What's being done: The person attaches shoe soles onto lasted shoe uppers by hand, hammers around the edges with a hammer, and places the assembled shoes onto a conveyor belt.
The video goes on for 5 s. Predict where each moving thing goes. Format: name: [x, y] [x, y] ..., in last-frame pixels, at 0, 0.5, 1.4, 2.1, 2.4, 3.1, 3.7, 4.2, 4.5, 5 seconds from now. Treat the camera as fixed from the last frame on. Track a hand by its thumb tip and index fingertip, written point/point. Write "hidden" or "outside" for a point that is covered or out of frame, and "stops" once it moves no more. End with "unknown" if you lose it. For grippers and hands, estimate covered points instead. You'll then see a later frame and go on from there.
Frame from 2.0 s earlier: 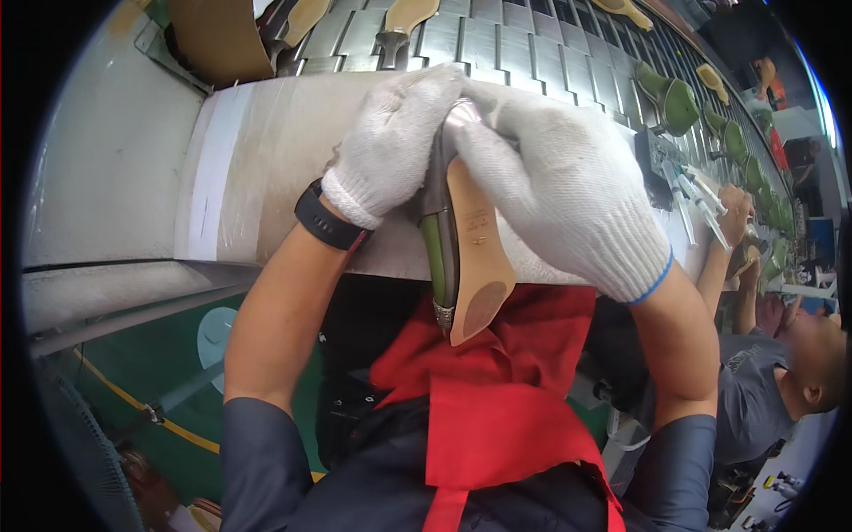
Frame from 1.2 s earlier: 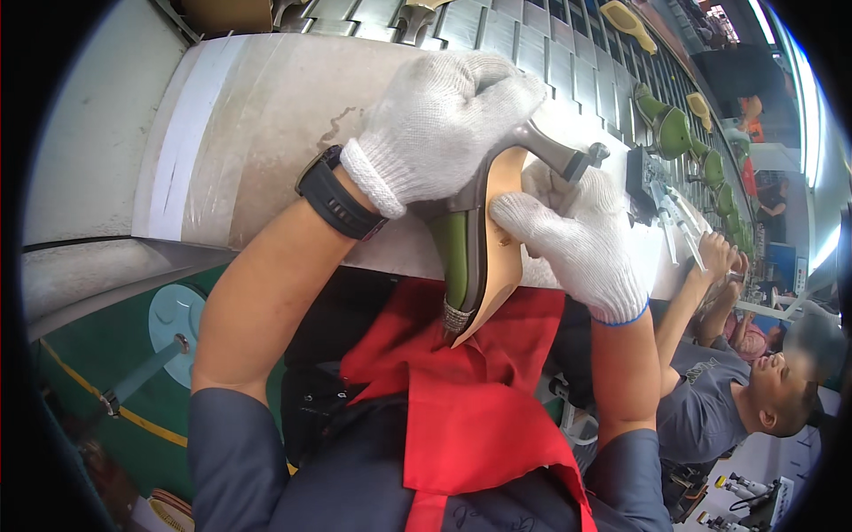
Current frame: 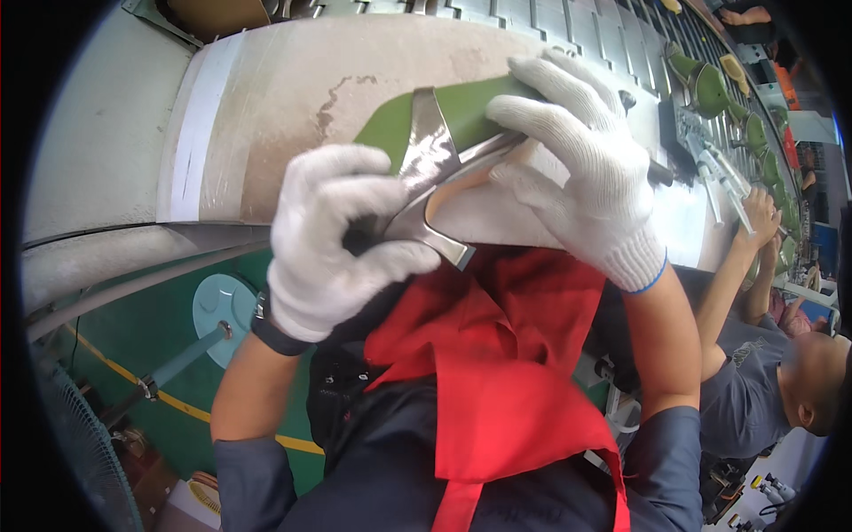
green-lasted high-heel shoe with tan sole: [459, 140] [447, 142] [482, 125] [491, 129] [500, 127] [500, 127] [490, 127] [454, 137] [452, 137] [458, 132]
black cobbler's hammer: [655, 170] [655, 170] [617, 175] [669, 113] [663, 95] [651, 46] [581, 179] [551, 218] [527, 203] [497, 217]
left hand: [429, 248]/[392, 181] [421, 195]/[409, 93] [479, 166]/[503, 50] [473, 182]/[518, 54] [478, 179]/[526, 54] [478, 175]/[523, 51] [481, 157]/[512, 54] [447, 106]/[464, 67] [454, 108]/[465, 75] [455, 116]/[465, 75]
right hand: [524, 164]/[510, 104] [487, 181]/[492, 157] [629, 185]/[611, 145] [614, 105]/[596, 81] [586, 111]/[580, 83] [599, 49]/[586, 38] [527, 186]/[556, 137] [488, 218]/[501, 171] [502, 195]/[509, 146] [461, 245]/[468, 189]

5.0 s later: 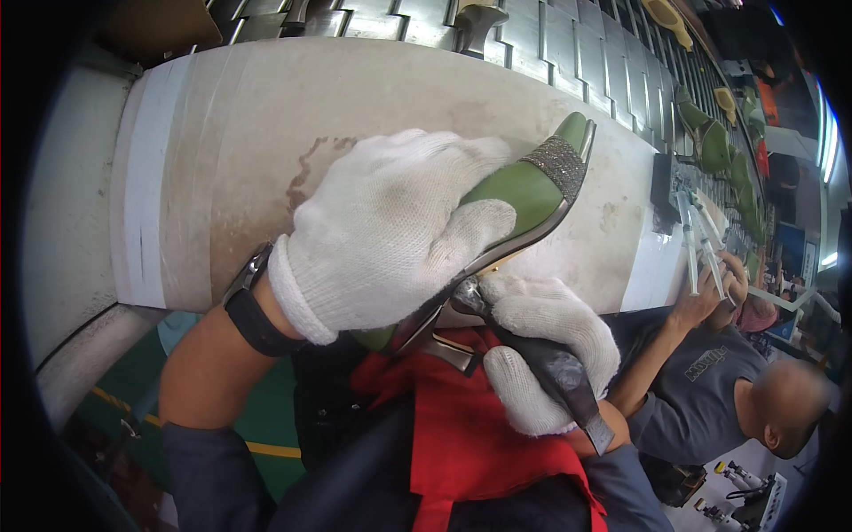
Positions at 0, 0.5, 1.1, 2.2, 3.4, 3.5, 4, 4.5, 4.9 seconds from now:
green-lasted high-heel shoe with tan sole: [486, 226] [478, 225] [503, 199] [612, 335] [388, 241] [385, 239] [365, 229] [376, 236] [373, 233]
black cobbler's hammer: [539, 356] [548, 355] [653, 234] [714, 477] [617, 311] [628, 316] [568, 398] [596, 425] [574, 362]
left hand: [487, 209]/[496, 148] [466, 196]/[485, 143] [525, 227]/[533, 117] [637, 318]/[752, 239] [462, 316]/[445, 282] [460, 313]/[448, 283] [421, 298]/[441, 289] [435, 299]/[435, 280] [417, 301]/[422, 306]
right hand: [484, 348]/[502, 307] [481, 341]/[495, 310] [599, 208]/[597, 174] [658, 504]/[701, 455] [579, 310]/[559, 270] [589, 316]/[568, 270] [504, 399]/[507, 373] [547, 447]/[564, 402] [506, 374]/[520, 321]

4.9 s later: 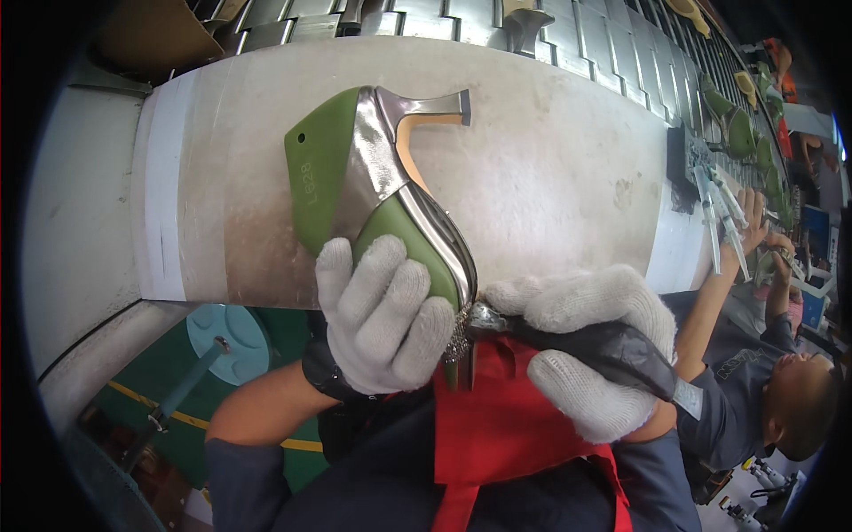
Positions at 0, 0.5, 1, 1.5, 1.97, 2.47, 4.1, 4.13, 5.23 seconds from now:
green-lasted high-heel shoe with tan sole: [389, 219] [394, 217] [391, 217] [403, 223] [409, 217] [420, 223] [475, 259] [503, 235] [679, 57]
black cobbler's hammer: [592, 346] [610, 229] [555, 163] [533, 129] [514, 100] [523, 102] [671, 213] stops
left hand: [437, 287]/[437, 289] [453, 301]/[455, 305] [467, 312]/[469, 313] [414, 279]/[364, 108] [413, 282]/[383, 106] [424, 281]/[398, 107] [284, 272]/[493, 107] [367, 233]/[492, 119] [476, 249]/[494, 223]
right hand: [521, 357]/[536, 302] [548, 258]/[536, 209] [504, 172]/[487, 137] [561, 46]/[510, 70] [509, 4]/[468, 42] [512, 16]/[481, 51] [515, 330]/[642, 283] [511, 329]/[643, 267] [372, 348]/[292, 307]

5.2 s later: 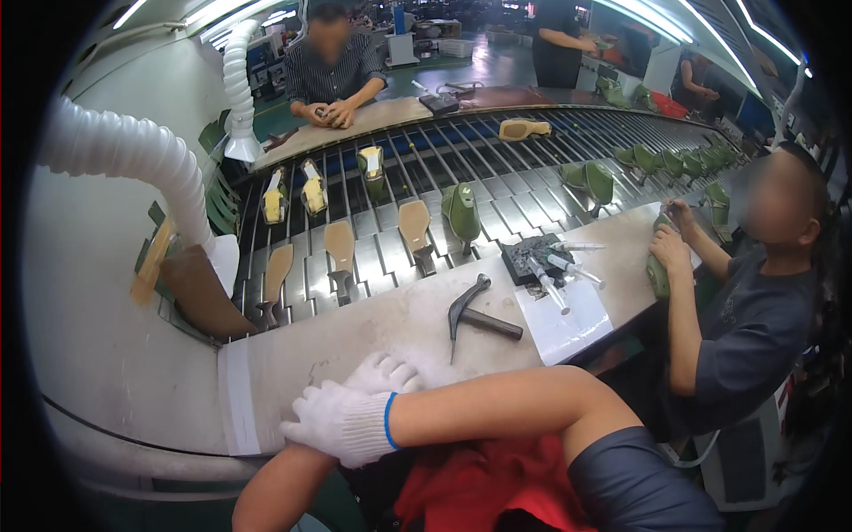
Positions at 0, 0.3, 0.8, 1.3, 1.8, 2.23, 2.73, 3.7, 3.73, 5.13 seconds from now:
tan sole with metallic heel: [415, 233] [415, 233] [423, 229] [405, 280] [405, 269] [414, 255] [444, 294] [441, 282] [441, 283] [500, 369]
shoe upper on green last with yellow underside: [371, 170] [371, 170] [371, 170] [371, 170] [371, 173] [299, 322] [309, 360] [320, 364] [318, 365] [324, 376]
left hand: [412, 396]/[416, 378] [410, 362]/[401, 334] [401, 351]/[394, 319] [388, 202]/[365, 180] [372, 182]/[353, 176] [291, 392]/[267, 351] [341, 408]/[300, 372] [353, 405]/[312, 371] [353, 405]/[311, 371] [309, 355]/[277, 301]
right hand: [354, 448]/[311, 431] [347, 417]/[318, 396] [432, 241]/[442, 235] [428, 258]/[418, 258] [412, 269]/[410, 263] [416, 261]/[417, 268] [418, 350]/[428, 303] [422, 301]/[432, 311] [424, 306]/[435, 309] [479, 402]/[456, 389]

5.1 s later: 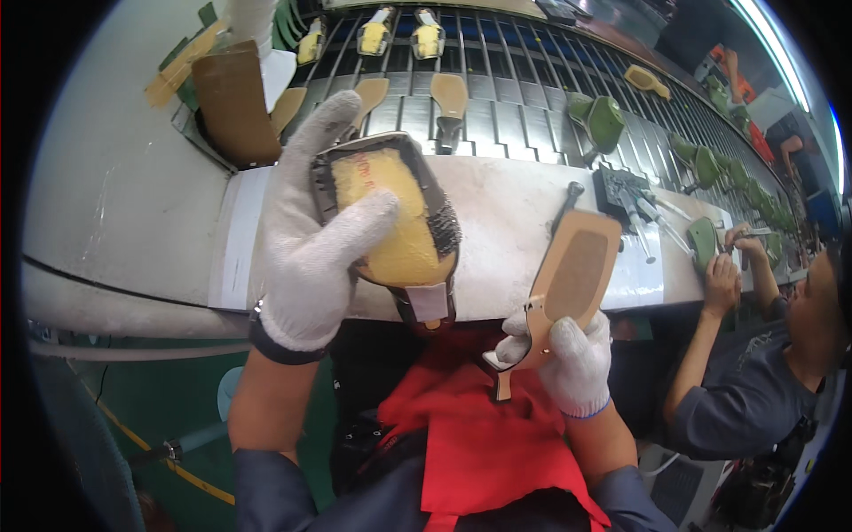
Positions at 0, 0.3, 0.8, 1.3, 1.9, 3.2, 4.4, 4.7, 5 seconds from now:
tan sole with metallic heel: [562, 293] [550, 281] [561, 218] [541, 214] [437, 316] [410, 287] [438, 237] [434, 228] [400, 259]
shoe upper on green last with yellow underside: [393, 226] [399, 232] [434, 309] [438, 295] [392, 223] [364, 227] [378, 230] [382, 234] [371, 209]
left hand: [386, 189]/[358, 111] [382, 201]/[366, 132] [440, 339]/[439, 246] [444, 317]/[436, 212] [379, 223]/[407, 171] [354, 234]/[403, 184] [365, 141]/[416, 115] [369, 162]/[411, 114] [323, 221]/[375, 157]
right hand: [559, 321]/[526, 296] [560, 308]/[521, 283] [553, 250]/[530, 224] [545, 235]/[517, 215] [448, 335]/[411, 320] [433, 307]/[402, 311] [460, 237]/[424, 244] [457, 234]/[426, 235] [440, 272]/[401, 285]

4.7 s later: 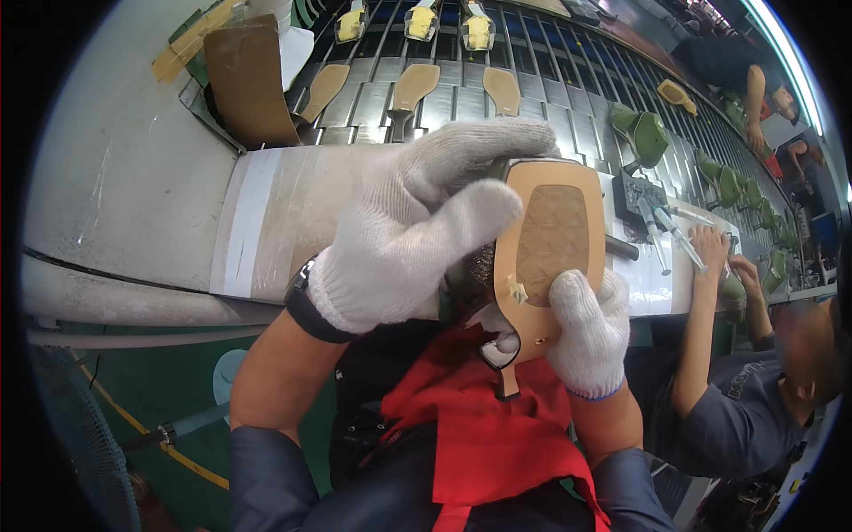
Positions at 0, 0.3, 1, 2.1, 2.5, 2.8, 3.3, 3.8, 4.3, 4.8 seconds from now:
tan sole with metallic heel: [543, 259] [520, 295] [387, 376] [530, 324] [421, 276] [461, 318] [441, 319] [428, 317] [422, 319] [470, 310]
shoe upper on green last with yellow underside: [486, 259] [490, 238] [401, 309] [500, 304] [428, 254] [435, 289] [421, 283] [411, 280] [444, 301] [439, 317]
left hand: [512, 192]/[527, 130] [484, 270]/[506, 182] [365, 297]/[333, 278] [370, 186]/[436, 206] [346, 190]/[365, 180] [427, 207]/[448, 214] [351, 205]/[450, 220] [358, 213]/[445, 223] [381, 195]/[411, 195] [473, 182]/[486, 185]
right hand: [557, 264]/[512, 254] [543, 303]/[489, 307] [403, 401]/[408, 370] [589, 257]/[590, 177] [505, 321]/[495, 291] [488, 309]/[498, 227] [477, 339]/[453, 285] [459, 328]/[440, 278] [460, 256]/[461, 222] [476, 249]/[482, 218]

